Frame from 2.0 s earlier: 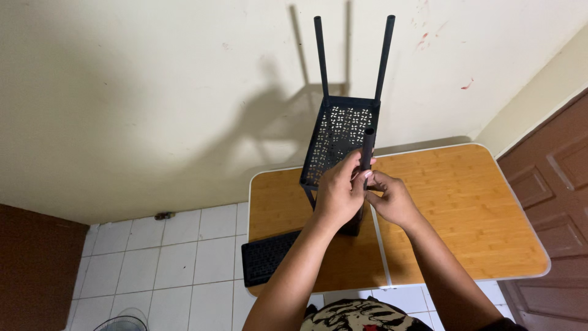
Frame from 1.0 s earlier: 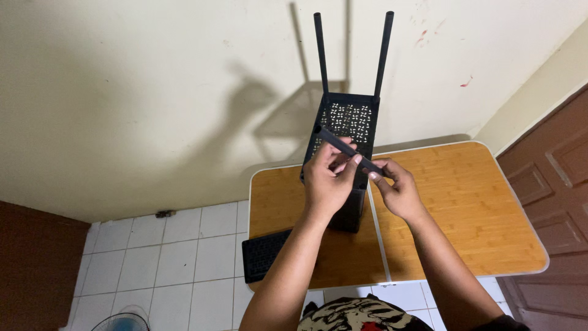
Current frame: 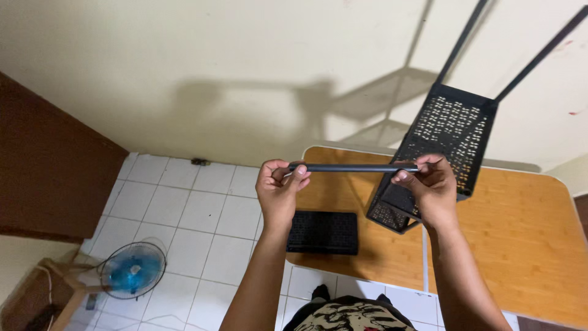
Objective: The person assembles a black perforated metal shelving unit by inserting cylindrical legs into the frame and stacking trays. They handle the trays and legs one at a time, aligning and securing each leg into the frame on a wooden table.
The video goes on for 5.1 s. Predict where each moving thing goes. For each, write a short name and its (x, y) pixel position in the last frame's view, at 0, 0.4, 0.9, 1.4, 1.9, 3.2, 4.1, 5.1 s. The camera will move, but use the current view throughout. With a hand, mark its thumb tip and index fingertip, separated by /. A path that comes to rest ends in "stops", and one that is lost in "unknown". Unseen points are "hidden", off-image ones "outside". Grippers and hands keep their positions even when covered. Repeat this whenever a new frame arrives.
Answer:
black cylindrical leg: (354, 168) (332, 172) (331, 172) (337, 176) (330, 185) (321, 232) (323, 255) (334, 264)
left hand: (300, 167)/(289, 164) (270, 181)/(261, 182) (283, 189)/(279, 189) (289, 184)/(287, 187) (256, 184)/(253, 188) (271, 227)/(270, 220) (281, 247)/(282, 243) (278, 250)/(273, 234)
right hand: (403, 173)/(416, 162) (374, 174)/(384, 171) (388, 170)/(394, 168) (395, 173)/(395, 172) (371, 187)/(368, 187) (341, 230)/(339, 222) (336, 250)/(334, 243) (338, 251)/(340, 232)

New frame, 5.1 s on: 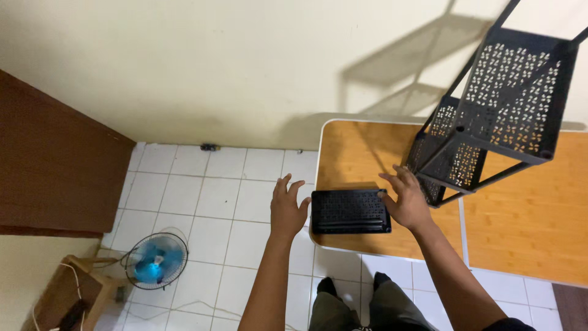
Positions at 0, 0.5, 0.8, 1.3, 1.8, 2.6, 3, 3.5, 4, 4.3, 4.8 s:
black perforated shelving unit: (492, 115) (492, 115) (492, 115) (527, 134) (538, 125) (544, 115) (541, 116) (541, 119) (551, 113) (544, 108) (539, 112)
left hand: (309, 200)/(303, 182) (310, 181)/(292, 152) (337, 175)/(324, 141) (425, 159)/(419, 121) (509, 137)/(525, 112) (513, 154)/(544, 123) (498, 153)/(544, 119) (502, 147)/(547, 124) (521, 142)/(551, 124) (531, 145)/(552, 128) (503, 48)/(486, 15)
right hand: (381, 195)/(383, 174) (390, 174)/(401, 138) (426, 164)/(450, 125) (487, 148)/(508, 126) (503, 156)/(523, 126) (523, 160)/(533, 131) (527, 162)/(533, 134) (532, 166)/(533, 141) (539, 164)/(542, 143) (554, 165)/(543, 140) (564, 172)/(547, 139)

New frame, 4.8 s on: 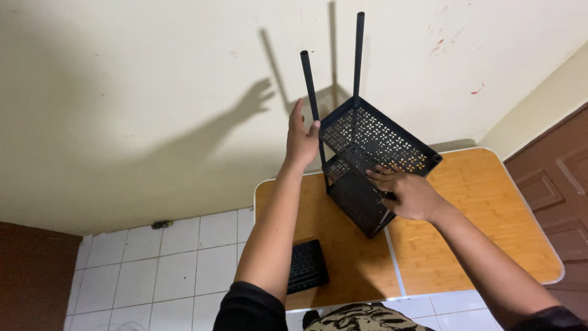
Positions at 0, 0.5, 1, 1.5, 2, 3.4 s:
black perforated shelving unit: (373, 154) (367, 157) (360, 156) (354, 152) (346, 152) (376, 149)
left hand: (317, 122)/(299, 101) (309, 137)/(309, 129) (317, 160)/(314, 154) (339, 177)/(331, 172) (361, 183)/(348, 177) (346, 168)/(342, 156)
right hand: (385, 203)/(368, 180) (409, 192)/(380, 179) (416, 162)/(390, 152) (404, 146)/(386, 141) (376, 170)/(373, 131) (347, 190)/(348, 159)

